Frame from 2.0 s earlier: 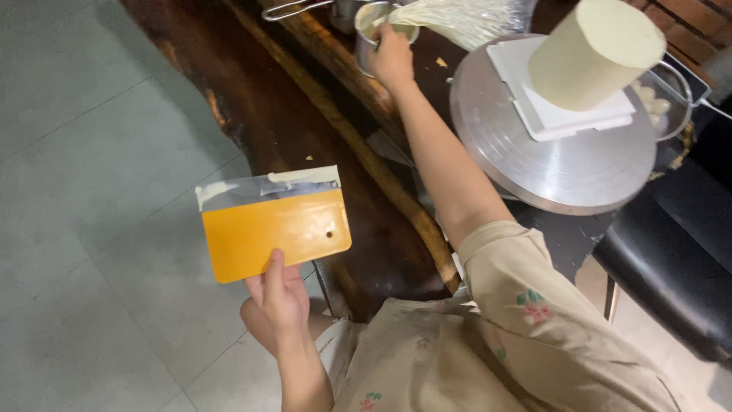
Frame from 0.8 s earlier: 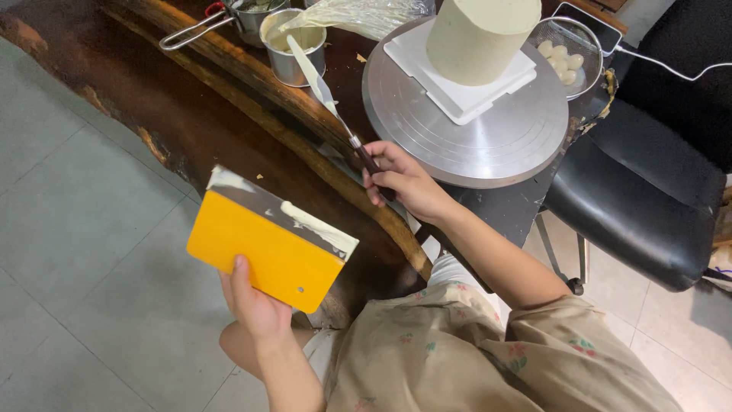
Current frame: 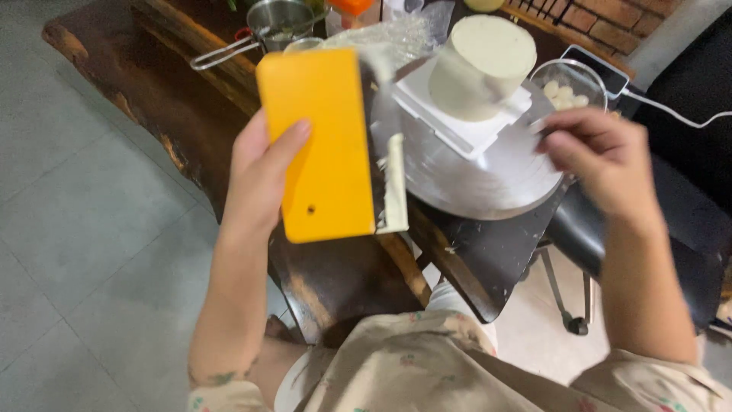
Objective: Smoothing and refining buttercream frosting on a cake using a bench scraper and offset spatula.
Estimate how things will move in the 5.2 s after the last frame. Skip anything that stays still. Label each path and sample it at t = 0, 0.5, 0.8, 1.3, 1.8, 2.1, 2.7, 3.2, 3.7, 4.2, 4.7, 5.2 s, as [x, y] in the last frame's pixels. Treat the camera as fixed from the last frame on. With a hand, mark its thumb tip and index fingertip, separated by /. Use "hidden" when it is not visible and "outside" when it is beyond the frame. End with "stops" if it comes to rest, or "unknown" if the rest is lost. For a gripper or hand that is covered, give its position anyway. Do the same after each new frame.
yellow bench scraper: [327, 144] outside outside outside outside outside [332, 113] [351, 171] [371, 210] [381, 218] stops
offset spatula with dark handle: [492, 103] [560, 20] [561, 5] [551, 15] [535, 36] [548, 35] [561, 38] [541, 60] [538, 59] [515, 58] [522, 44] [494, 61]
round metal cake turntable: [469, 140] [469, 140] [469, 140] [469, 140] [469, 140] [469, 140] [469, 140] [458, 154] [459, 147] [454, 145] [436, 139] [436, 139]
frosted cake on white board: [478, 71] [478, 71] [478, 71] [478, 71] [478, 71] [478, 71] [478, 71] [468, 83] [459, 83] [454, 83] [449, 75] [449, 75]
left hand: [301, 123]/[307, 94] outside outside outside outside outside [308, 110]/[325, 105] [326, 170]/[349, 160] [344, 204]/[360, 188] [354, 210]/[370, 194] [353, 210]/[368, 192] [350, 210]/[365, 190]
right hand: [547, 142]/[540, 128] [602, 36]/[598, 29] [598, 20]/[595, 17] [587, 27]/[584, 22] [572, 44]/[567, 35] [586, 52]/[580, 43] [594, 64]/[601, 44] [586, 89]/[586, 72] [588, 93]/[586, 76] [555, 84]/[552, 68] [563, 73]/[562, 53] [539, 82]/[538, 61]

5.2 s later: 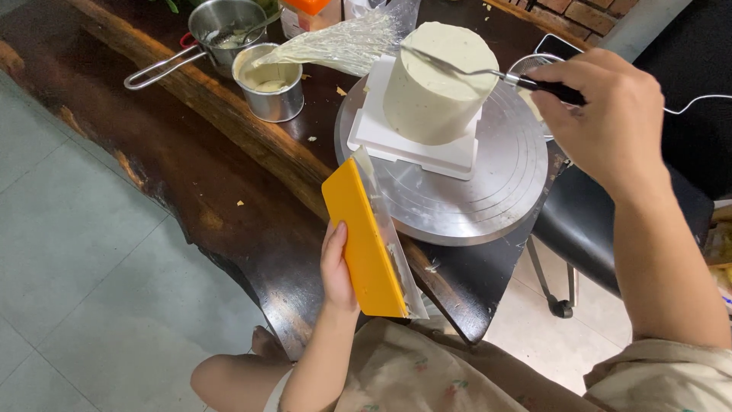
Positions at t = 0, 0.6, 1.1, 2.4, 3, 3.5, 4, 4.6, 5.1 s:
yellow bench scraper: [372, 237] [337, 201] [234, 194] [253, 79] [250, 79] [323, 89] stops
offset spatula with dark handle: [496, 73] [536, 69] [384, 159] [290, 31] [222, 57] [330, 65] stops
round metal cake turntable: [440, 153] [440, 153] [440, 153] [440, 153] [440, 153] [440, 153] [440, 153] [430, 201] [478, 202]
frosted cake on white board: [438, 85] [438, 85] [438, 85] [438, 85] [438, 85] [438, 85] [438, 85] [462, 156] [516, 153]
left hand: [341, 224]/[356, 201] [302, 208]/[306, 189] [205, 212]/[203, 192] [272, 89]/[267, 87] [268, 106]/[273, 99] [270, 158]/[285, 156] [340, 332]/[333, 324] [412, 358]/[381, 325] [488, 327]/[458, 301]
right hand: [544, 98]/[543, 75] [571, 105]/[567, 80] [422, 202]/[406, 178] [276, 95]/[281, 55] [239, 89]/[240, 53] [483, 154]/[489, 115] [564, 76]/[566, 57] [501, 173]/[480, 170] [544, 212]/[521, 215]

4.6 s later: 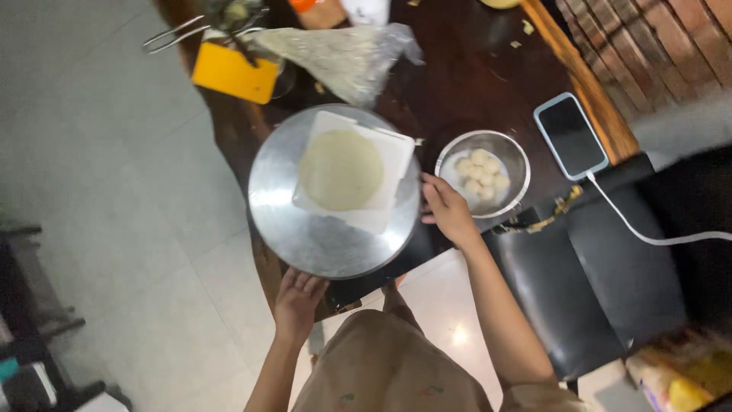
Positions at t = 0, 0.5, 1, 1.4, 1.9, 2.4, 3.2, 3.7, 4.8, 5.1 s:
round metal cake turntable: [335, 191] [395, 195] [381, 185] [358, 224] [354, 226] [353, 212] [349, 199] stops
frosted cake on white board: [342, 171] [410, 184] [400, 158] [370, 216] [366, 233] [368, 212] [370, 187] [373, 187] [373, 187] [362, 180]
long serrated knife: hidden hidden hidden [385, 140] [385, 140] [380, 141] [419, 123] [533, 62] [386, 177] [327, 214]
left hand: [303, 290]/[301, 261] [368, 295]/[364, 269] [360, 276]/[353, 258] [313, 298]/[321, 293] [303, 296]/[318, 282] [292, 284]/[310, 268] [294, 291]/[311, 272] [304, 296]/[296, 290] [413, 282]/[415, 265] [380, 268]/[382, 256]
right hand: [428, 186]/[423, 175] [474, 230]/[461, 225] [525, 177]/[526, 163] [430, 130]/[421, 117] [437, 136]/[435, 142] [396, 211]/[390, 208] [416, 154]/[405, 155] [560, 39]/[580, 43] [490, 217]/[441, 201] [350, 224]/[334, 215]

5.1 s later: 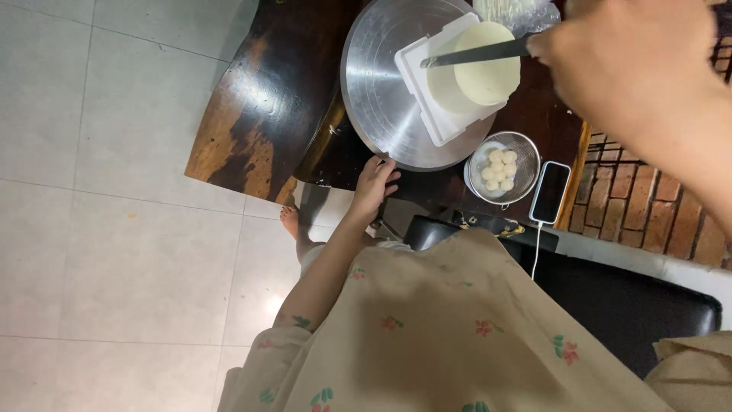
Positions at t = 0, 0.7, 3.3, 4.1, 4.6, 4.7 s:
frosted cake on white board: [474, 69] [474, 61] [464, 67] [462, 60] stops
long serrated knife: [486, 53] [469, 39] [457, 51] [459, 18] [460, 45] [462, 39]
left hand: [391, 161]/[391, 156] [396, 158]/[399, 155] [346, 69]/[345, 62] [371, 84]/[377, 91] stops
right hand: [557, 55]/[546, 40] [531, 2]/[538, 4] [516, 34]/[533, 29] [507, 13]/[526, 10] [509, 19]/[520, 21] [509, 20]/[520, 20]

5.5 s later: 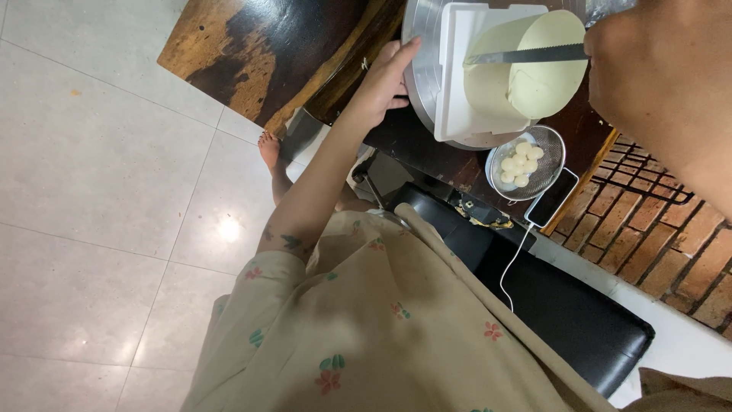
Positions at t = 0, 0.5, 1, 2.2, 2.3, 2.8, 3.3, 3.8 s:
round metal cake turntable: [482, 66] [483, 65] [484, 66] [483, 64] [482, 63] [475, 64] [470, 53] [478, 53]
frosted cake on white board: [525, 69] [519, 58] [517, 57] [509, 33] [509, 29] [507, 22] [501, 13] [502, 12]
long serrated knife: [531, 55] [523, 49] [521, 51] [519, 44] [520, 39] [533, 46] [606, 69] [567, 100]
left hand: [417, 40]/[404, 43] outside [411, 30]/[401, 36] outside [393, 5]/[385, 8] outside outside outside
right hand: [608, 55]/[628, 66] [606, 53]/[615, 63] [604, 51]/[610, 54] [604, 50]/[605, 53] [604, 46]/[608, 51] [598, 45]/[610, 49] [698, 132]/[696, 118] [588, 167]/[598, 156]

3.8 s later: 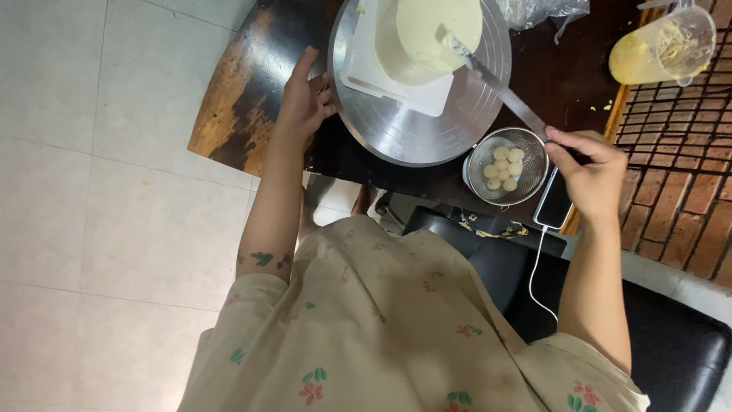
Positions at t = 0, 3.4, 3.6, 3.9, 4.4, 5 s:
round metal cake turntable: [419, 76] [406, 76] [401, 76] [395, 80] [391, 79] [388, 77]
frosted cake on white board: [427, 37] [440, 22] [437, 23] [437, 30] [445, 33] [449, 39]
long serrated knife: [503, 92] hidden hidden [428, 12] [436, 19] [439, 25]
left hand: [310, 51]/[314, 52] [328, 69]/[330, 81] [316, 61]/[326, 65] [296, 49]/[309, 41] [305, 56]/[326, 58] [297, 55]/[320, 60]

